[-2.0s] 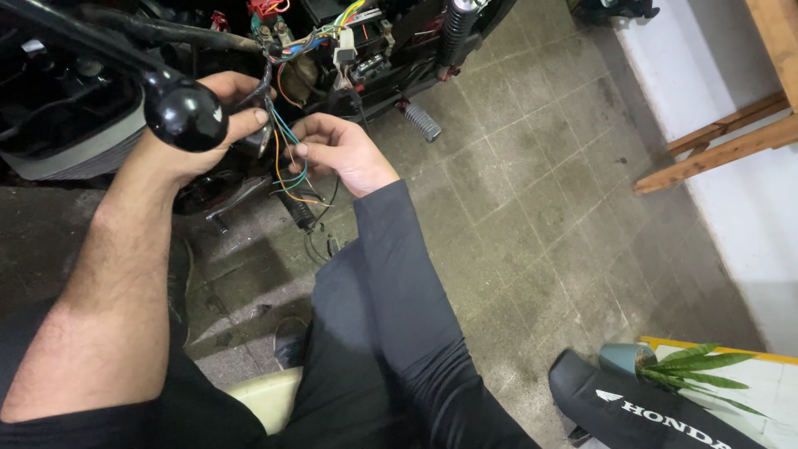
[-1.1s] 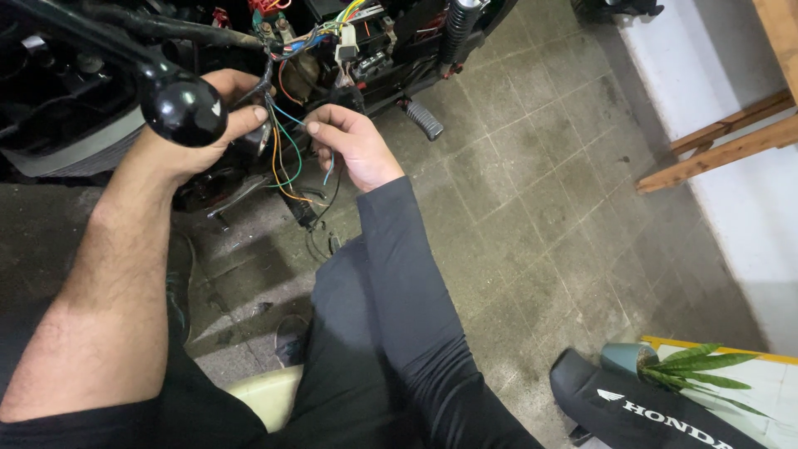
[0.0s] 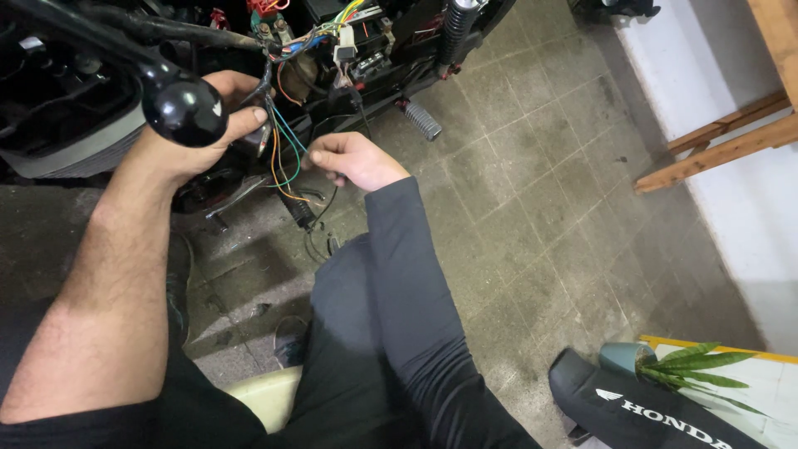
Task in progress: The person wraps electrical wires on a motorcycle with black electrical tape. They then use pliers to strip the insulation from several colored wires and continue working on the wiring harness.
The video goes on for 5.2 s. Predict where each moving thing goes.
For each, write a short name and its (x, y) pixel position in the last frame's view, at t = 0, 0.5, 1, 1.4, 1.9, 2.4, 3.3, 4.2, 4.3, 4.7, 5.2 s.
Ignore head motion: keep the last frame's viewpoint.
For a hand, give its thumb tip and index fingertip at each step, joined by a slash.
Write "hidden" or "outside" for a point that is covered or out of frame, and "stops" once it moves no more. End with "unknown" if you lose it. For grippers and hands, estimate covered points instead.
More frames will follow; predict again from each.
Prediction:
bundle of colored wires: (282, 133) (282, 134) (282, 134) (281, 134) (283, 135) (281, 135) (280, 135) (273, 114) (274, 114) (276, 109) (265, 85)
left hand: (261, 115)/(264, 95) (262, 116)/(261, 93) (263, 115)/(262, 94) (262, 116)/(262, 93) (265, 117)/(263, 92) (264, 117)/(265, 96) (261, 117)/(262, 96) (260, 116)/(262, 87) (260, 119)/(264, 92) (263, 119)/(265, 94) (267, 97)/(265, 89)
right hand: (311, 158)/(307, 168) (303, 159)/(294, 158) (290, 171)/(292, 167) (303, 165)/(310, 165) (302, 177)/(307, 172) (298, 174)/(303, 171) (306, 159)/(304, 165) (276, 122)/(271, 120) (283, 123)/(277, 120) (284, 122)/(289, 110) (260, 152)/(275, 100)

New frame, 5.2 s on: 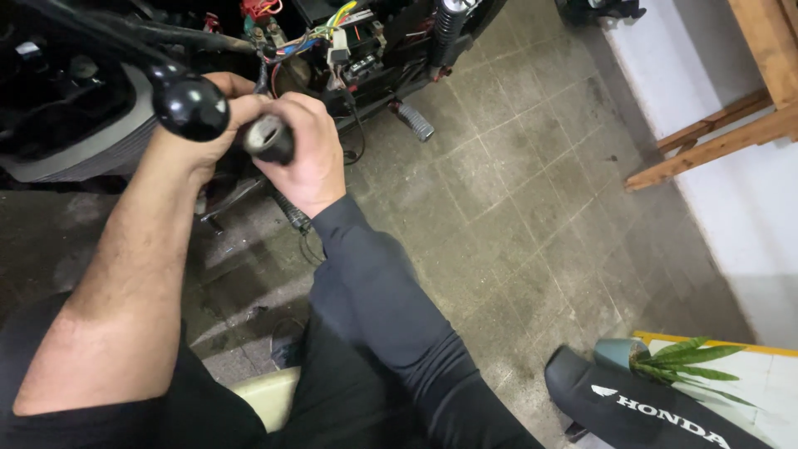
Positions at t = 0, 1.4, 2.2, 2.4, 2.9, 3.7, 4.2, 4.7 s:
bundle of colored wires: (263, 90) (267, 92) (278, 104) (268, 94) (272, 93) (294, 121) (314, 128) (323, 129)
black electrical tape roll: (268, 138) (279, 138) (280, 141) (286, 139) (315, 111) (308, 106) (305, 126) (303, 138)
left hand: (266, 101)/(264, 94) (272, 106)/(266, 93) (279, 111)/(279, 103) (274, 108)/(274, 101) (289, 101)/(284, 117) (282, 126)/(278, 104) (288, 119)/(277, 103) (295, 114)/(287, 105)
right hand: (259, 156)/(273, 104) (254, 165)/(281, 102) (304, 113)/(292, 119) (265, 179)/(299, 94) (290, 124)/(321, 96) (308, 118)/(313, 101) (283, 135)/(307, 98) (301, 144)/(303, 128)

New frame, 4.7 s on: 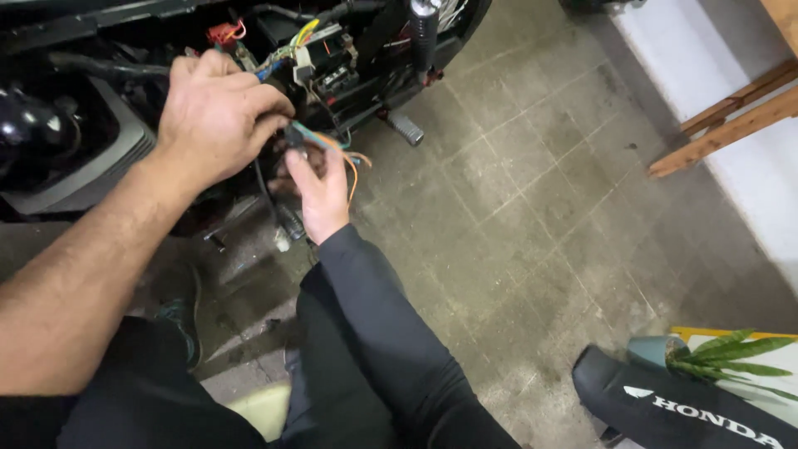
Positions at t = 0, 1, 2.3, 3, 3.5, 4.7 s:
bundle of colored wires: (312, 136) (298, 135) (307, 145) (311, 138) (314, 150) (295, 132)
black electrical tape roll: (293, 147) (284, 153) (291, 163) (296, 131) (296, 157) (323, 113)
left hand: (283, 124)/(274, 117) (277, 132)/(276, 119) (278, 133)/(277, 125) (283, 141)/(266, 115) (282, 141)/(281, 134) (285, 146)/(283, 127)
right hand: (292, 153)/(293, 137) (327, 152)/(343, 120) (312, 159)/(288, 171) (296, 174)/(292, 177) (277, 157)/(286, 131) (333, 133)/(323, 112)

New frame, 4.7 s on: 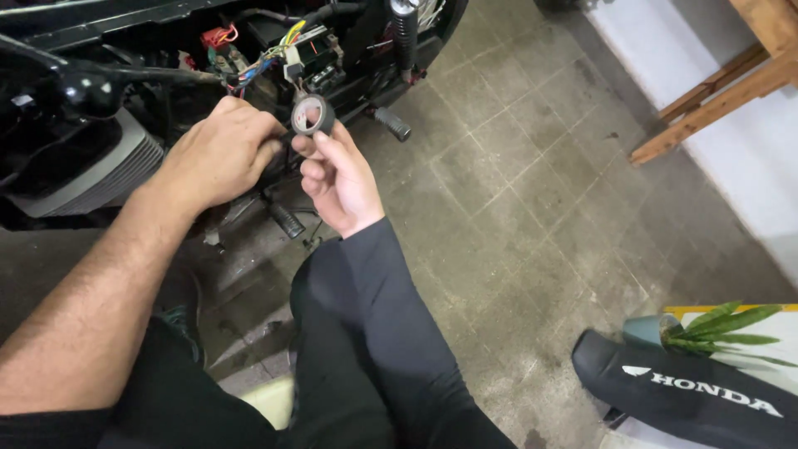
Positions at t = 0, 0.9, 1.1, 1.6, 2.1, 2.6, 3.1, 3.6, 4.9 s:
bundle of colored wires: (286, 136) (300, 140) (301, 136) (300, 139) (302, 143) (298, 143) (291, 136) (298, 142) (298, 137)
black electrical tape roll: (312, 116) (283, 161) (290, 157) (280, 165) (280, 176) (276, 172) (289, 111) (293, 155) (285, 174)
left hand: (277, 150)/(274, 132) (277, 143)/(268, 134) (280, 143)/(268, 135) (277, 142)/(267, 136) (279, 142)/(269, 137) (276, 138)/(272, 130) (274, 128)/(269, 123) (285, 140)/(272, 105) (276, 128)/(271, 132)
right hand: (323, 135)/(312, 115) (345, 161)/(360, 136) (288, 169)/(294, 122) (309, 174)/(271, 144) (279, 163)/(270, 160) (296, 160)/(287, 167) (305, 137)/(287, 88) (339, 229)/(300, 155) (286, 172)/(278, 158)

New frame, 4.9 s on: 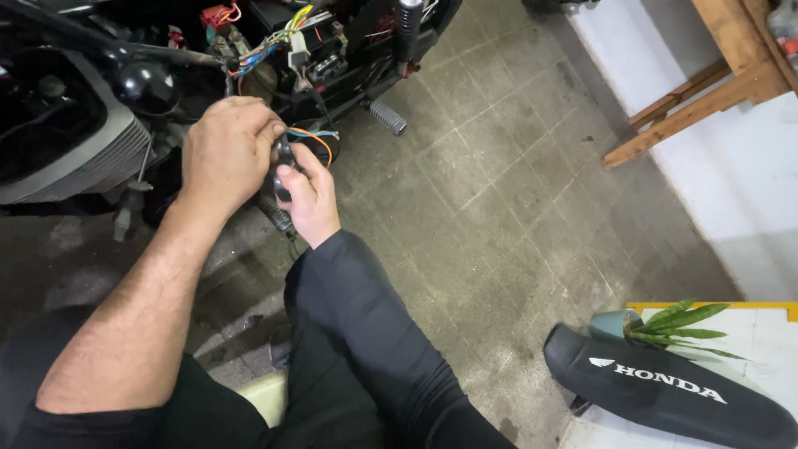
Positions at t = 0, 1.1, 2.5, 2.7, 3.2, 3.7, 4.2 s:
bundle of colored wires: (299, 132) (300, 149) (298, 159) (299, 150) (299, 148) (296, 149) (301, 132)
black electrical tape roll: (283, 168) (266, 132) (265, 193) (279, 181) (284, 186) (285, 178) hidden
left hand: (278, 122)/(271, 125) (268, 151)/(277, 130) (284, 146)/(275, 141) (286, 143)/(279, 139) (284, 145)/(276, 140) (284, 143)/(277, 141) (285, 127)/(278, 130)
right hand: (283, 167)/(275, 152) (286, 173)/(264, 130) (271, 226)/(257, 193) (284, 188)/(273, 168) (288, 168)/(272, 163) (278, 176)/(277, 181) (219, 327)/(217, 325)

